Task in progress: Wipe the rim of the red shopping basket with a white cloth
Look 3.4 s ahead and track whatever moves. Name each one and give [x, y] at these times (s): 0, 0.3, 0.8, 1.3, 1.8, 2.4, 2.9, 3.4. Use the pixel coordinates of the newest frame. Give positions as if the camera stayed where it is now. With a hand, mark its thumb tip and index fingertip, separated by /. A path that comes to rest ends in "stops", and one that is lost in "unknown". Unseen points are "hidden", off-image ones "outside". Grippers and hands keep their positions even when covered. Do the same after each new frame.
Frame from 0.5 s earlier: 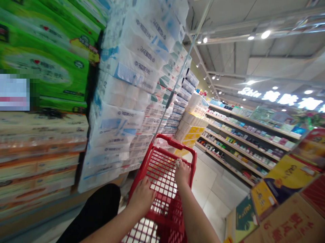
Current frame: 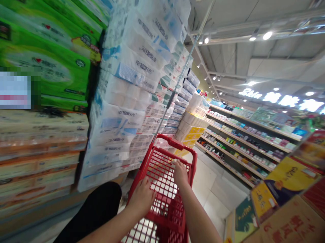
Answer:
white cloth: [174, 163] [177, 163] [175, 163] [179, 163] [182, 163] [180, 163] [178, 165] [170, 164]

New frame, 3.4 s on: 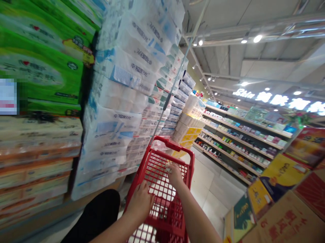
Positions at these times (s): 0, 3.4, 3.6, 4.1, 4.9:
left hand: [154, 195]/[152, 200] [152, 196]/[152, 198] [153, 196]/[152, 200] [154, 195]/[153, 199] [160, 175]/[160, 172]
right hand: [173, 172]/[168, 166] [166, 173]/[160, 168] [169, 172]/[163, 167] [169, 180]/[163, 176] [168, 180]/[164, 179]

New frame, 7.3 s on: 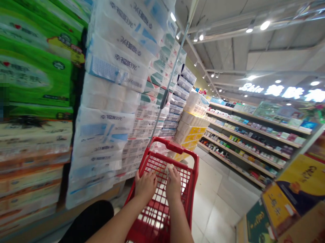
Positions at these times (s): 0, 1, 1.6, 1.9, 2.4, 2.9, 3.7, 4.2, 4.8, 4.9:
white cloth: [169, 168] [167, 175] [165, 175] [164, 176] [164, 178] [167, 174] [166, 175] stops
red shopping basket: [161, 206] [164, 210] [163, 210] [163, 210] [163, 211] stops
left hand: [156, 178]/[156, 180] [157, 182]/[158, 186] [156, 183]/[158, 185] [156, 183]/[158, 185] [156, 183]/[158, 185] [156, 183]/[158, 185] [156, 187]/[157, 185] [154, 192]/[158, 188] [157, 189]/[157, 188] [158, 187]/[157, 188]
right hand: [170, 179]/[167, 167] [169, 183]/[167, 172] [171, 184]/[167, 173] [170, 184]/[167, 174] [170, 183]/[166, 174] [169, 184]/[165, 174] [170, 183]/[167, 174] stops

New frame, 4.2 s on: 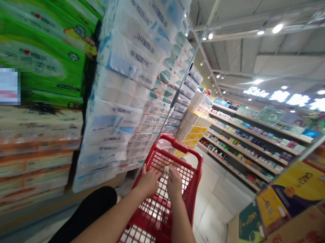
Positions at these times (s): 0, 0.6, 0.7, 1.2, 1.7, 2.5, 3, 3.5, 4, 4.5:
red shopping basket: [164, 200] [164, 200] [164, 200] [164, 200] [164, 201] [163, 203] [165, 204] [164, 203] [159, 204] [155, 206]
left hand: [157, 182]/[161, 179] [161, 179]/[160, 179] [161, 178]/[160, 178] [160, 179]/[160, 179] [159, 182]/[160, 179] [168, 203]/[165, 196] [169, 206]/[166, 199] [170, 203]/[165, 199] [166, 199]/[162, 196] [160, 202]/[159, 196]
right hand: [172, 176]/[169, 167] [171, 177]/[168, 166] [172, 176]/[170, 165] [173, 176]/[169, 166] [169, 186]/[164, 168] [170, 183]/[166, 169] [173, 189]/[168, 171] [170, 182]/[166, 170] [167, 179]/[162, 168] [167, 179]/[163, 172]

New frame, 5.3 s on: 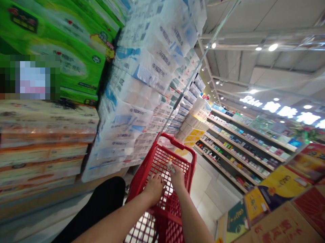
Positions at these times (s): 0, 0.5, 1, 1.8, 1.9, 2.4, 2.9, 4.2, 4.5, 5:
white cloth: [171, 167] [169, 168] [167, 169] [174, 166] [169, 169] [175, 169] [181, 174] [168, 191] [172, 192] [162, 177]
red shopping basket: [161, 192] [162, 188] [161, 186] [163, 198] [164, 201] [165, 201] [164, 198] [161, 204] stops
left hand: [166, 188]/[165, 186] [165, 188]/[165, 185] [164, 188]/[165, 185] [168, 190]/[167, 185] [169, 190]/[167, 185] [170, 190]/[168, 184] [169, 190]/[168, 183] [167, 199]/[169, 181] [169, 196]/[177, 187] [161, 179]/[168, 180]

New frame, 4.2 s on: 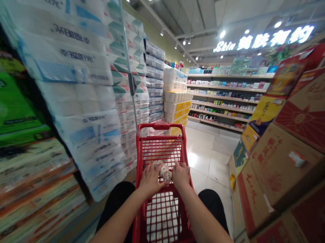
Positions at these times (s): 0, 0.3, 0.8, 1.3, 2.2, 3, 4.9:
white cloth: [164, 171] [167, 170] [154, 163] [155, 159] [160, 155] [168, 163] [160, 161]
left hand: [165, 179]/[162, 163] [166, 174]/[171, 164] [153, 166]/[160, 163] [155, 164]/[161, 159] [164, 162]/[169, 159] [164, 165]/[170, 162] [163, 175]/[166, 162]

